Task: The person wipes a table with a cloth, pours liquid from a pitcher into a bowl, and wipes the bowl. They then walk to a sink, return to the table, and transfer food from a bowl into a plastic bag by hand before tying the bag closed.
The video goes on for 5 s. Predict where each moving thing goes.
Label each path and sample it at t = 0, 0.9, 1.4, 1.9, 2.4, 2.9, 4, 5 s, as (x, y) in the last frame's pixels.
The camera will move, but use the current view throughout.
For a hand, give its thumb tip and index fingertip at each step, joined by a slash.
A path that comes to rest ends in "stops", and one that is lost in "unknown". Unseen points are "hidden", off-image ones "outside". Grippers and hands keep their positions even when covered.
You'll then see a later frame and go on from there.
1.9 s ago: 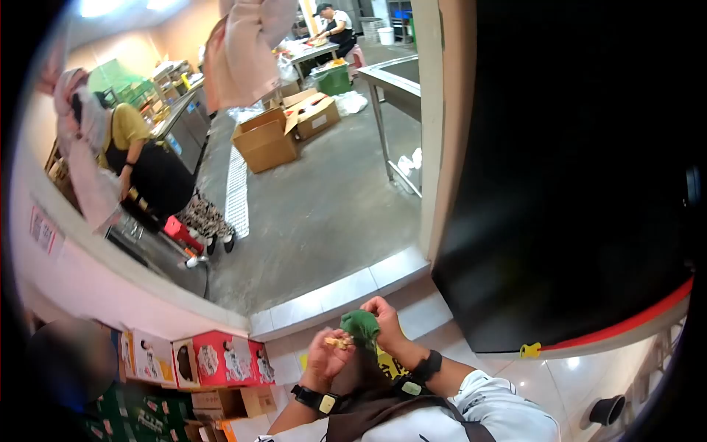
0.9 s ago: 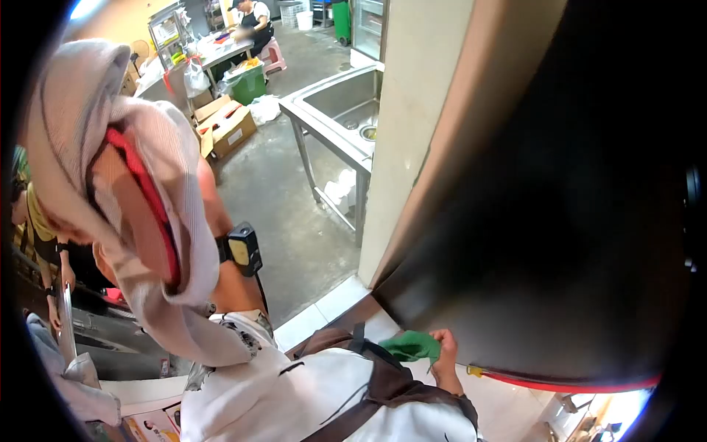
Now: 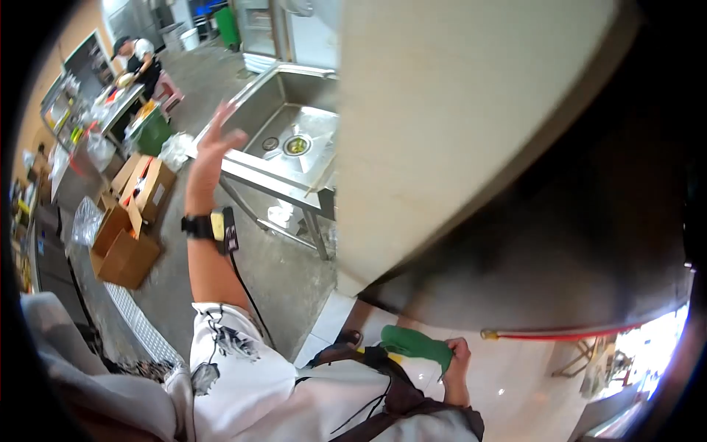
green cloth: (418, 345) (489, 408) (489, 439) outside outside outside (504, 408) (573, 401)
left hand: (239, 127)/(233, 106) (490, 395)/(483, 396) (490, 425)/(486, 425) outside outside outside (515, 404)/(512, 404) (583, 383)/(580, 381)
right hand: (441, 343)/(449, 344) (511, 416)/(513, 415) outside outside outside outside outside/(494, 441) (576, 404)/(573, 401)

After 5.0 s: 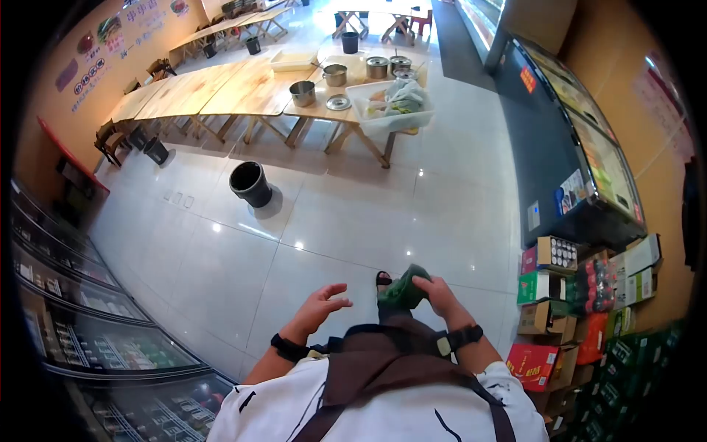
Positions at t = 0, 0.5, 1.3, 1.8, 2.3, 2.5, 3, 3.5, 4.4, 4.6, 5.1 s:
green cloth: (403, 291) (362, 161) (329, 85) (355, 75) (347, 80) (346, 81) stops
metal serving spoon: hidden (318, 66) (318, 66) (318, 66) (318, 66) (318, 66) (323, 73) (331, 76) stops
left hand: (344, 296)/(345, 284) (321, 197)/(330, 201) (270, 97)/(275, 102) (257, 38)/(257, 42) (298, 28)/(300, 31) (331, 50)/(333, 51) (327, 79)/(328, 79) (330, 77)/(329, 77) (333, 69)/(333, 76) (325, 72)/(327, 77) (332, 58)/(334, 62)
right hand: (416, 275)/(407, 278) (360, 138)/(357, 145) (328, 62)/(326, 66) (354, 58)/(351, 62) (347, 65)/(354, 68) (345, 66)/(352, 68) (346, 71)/(352, 75) (342, 75)/(342, 80) (341, 72)/(342, 76) (349, 71)/(348, 74) (372, 94)/(376, 95)

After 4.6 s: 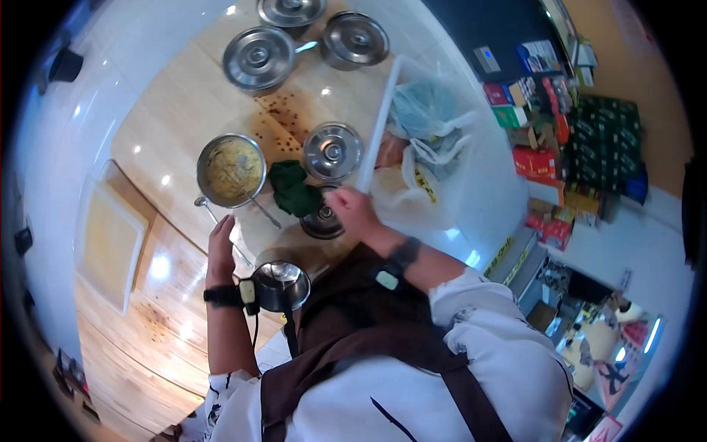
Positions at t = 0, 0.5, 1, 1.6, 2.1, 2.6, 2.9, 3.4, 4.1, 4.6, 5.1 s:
white plastic bag with yellow label: (413, 183) (406, 183) (400, 221) (316, 240) (312, 241) (320, 237) (298, 223) (302, 233) (302, 245) (285, 259) (260, 234)
left hand: (230, 219)/(230, 211) (273, 231)/(273, 222) (378, 254)/(374, 235) (308, 261)/(300, 248) (262, 265)/(265, 257) (273, 254)/(289, 245) (280, 248)/(281, 244) (291, 247)/(289, 239) (268, 243)/(275, 239) (241, 257)/(269, 246) (213, 233)/(242, 212)
right hand: (329, 193)/(336, 198) (430, 190)/(430, 181) (392, 253)/(391, 240) (344, 245)/(335, 238) (364, 211)/(359, 209) (343, 198)/(339, 197) (328, 180)/(314, 182) (325, 218)/(322, 188) (322, 236)/(310, 227) (304, 273)/(280, 243) (270, 230)/(258, 191)

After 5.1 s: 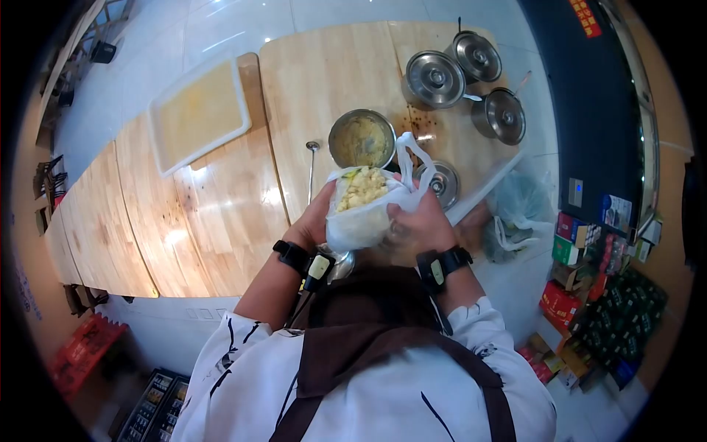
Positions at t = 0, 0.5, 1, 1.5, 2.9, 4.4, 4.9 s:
white plastic bag with yellow label: (370, 203) (370, 173) (368, 166) (373, 162) (378, 163) (365, 161) (371, 166)
left hand: (336, 174)/(367, 177) (339, 150)/(366, 151) (349, 149)/(370, 148) (346, 154)/(362, 153) (346, 162)/(352, 157) (334, 158)/(347, 149) (339, 153)/(351, 147)
right hand: (390, 204)/(394, 172) (398, 151)/(383, 143) (401, 154)/(389, 146) (407, 160)/(394, 155) (409, 159)/(407, 149) (394, 179)/(391, 166) (402, 178)/(396, 171)

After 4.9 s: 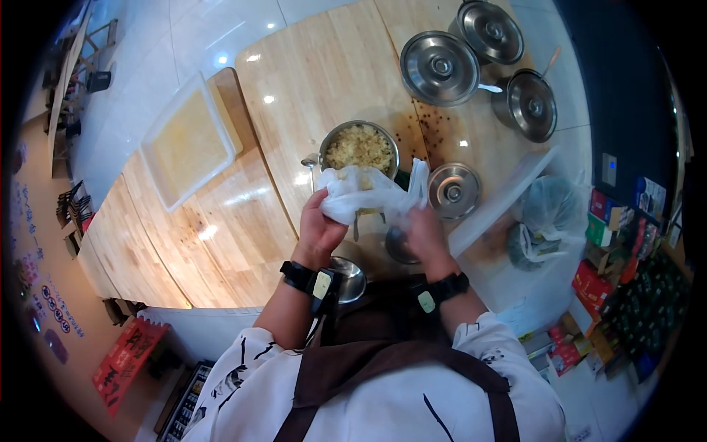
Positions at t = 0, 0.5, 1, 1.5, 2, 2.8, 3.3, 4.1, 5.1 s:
white plastic bag with yellow label: (368, 192) (364, 189) (366, 193) (363, 192) (358, 190) (364, 195) (365, 197) (367, 227) (273, 246)
left hand: (327, 185)/(342, 173) (327, 186)/(338, 174) (336, 192)/(349, 178) (316, 186)/(344, 173) (311, 180)/(333, 163) (340, 174)/(347, 161) (335, 186)/(349, 176) (334, 243)/(339, 214) (260, 249)/(258, 237)
right hand: (405, 202)/(399, 192) (402, 207)/(395, 199) (401, 215)/(397, 205) (394, 206)/(388, 201) (392, 212)/(387, 202) (393, 216)/(386, 209) (399, 217)/(393, 206) (436, 201)/(430, 185) (301, 237)/(290, 217)

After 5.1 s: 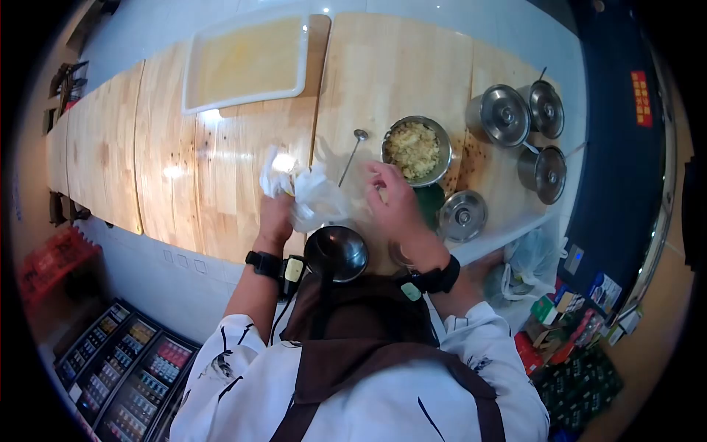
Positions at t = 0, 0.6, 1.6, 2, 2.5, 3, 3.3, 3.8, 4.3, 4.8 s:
green cloth: (429, 203) (429, 203) (429, 203) (429, 203) (429, 203) (429, 203) (429, 203) (429, 203) (423, 190) (373, 70)
open steel pot of chopped garlic: (416, 151) (414, 152) (451, 130) stops
white plastic bag with yellow label: (304, 192) (285, 167) (292, 170) stops
metal serving spoon: hidden (387, 185) (443, 170) (443, 170) (443, 170) (443, 170) (443, 170) (443, 170) (443, 170) hidden
left hand: (294, 187)/(297, 175) (270, 184)/(268, 181) (281, 202)/(282, 196) (283, 200)/(284, 193) (287, 203)/(288, 196) (278, 203)/(278, 197) (274, 201)/(275, 197) (274, 203)/(277, 200) (280, 204)/(283, 203) (281, 210)/(284, 208)
right hand: (371, 186)/(371, 163) (350, 182)/(360, 159) (372, 136)/(362, 121) (396, 169)/(403, 150) (367, 146)/(371, 129) (363, 144)/(364, 139) (291, 165)/(291, 161) (321, 186)/(320, 167) (407, 196)/(412, 179) (369, 70)/(369, 55)

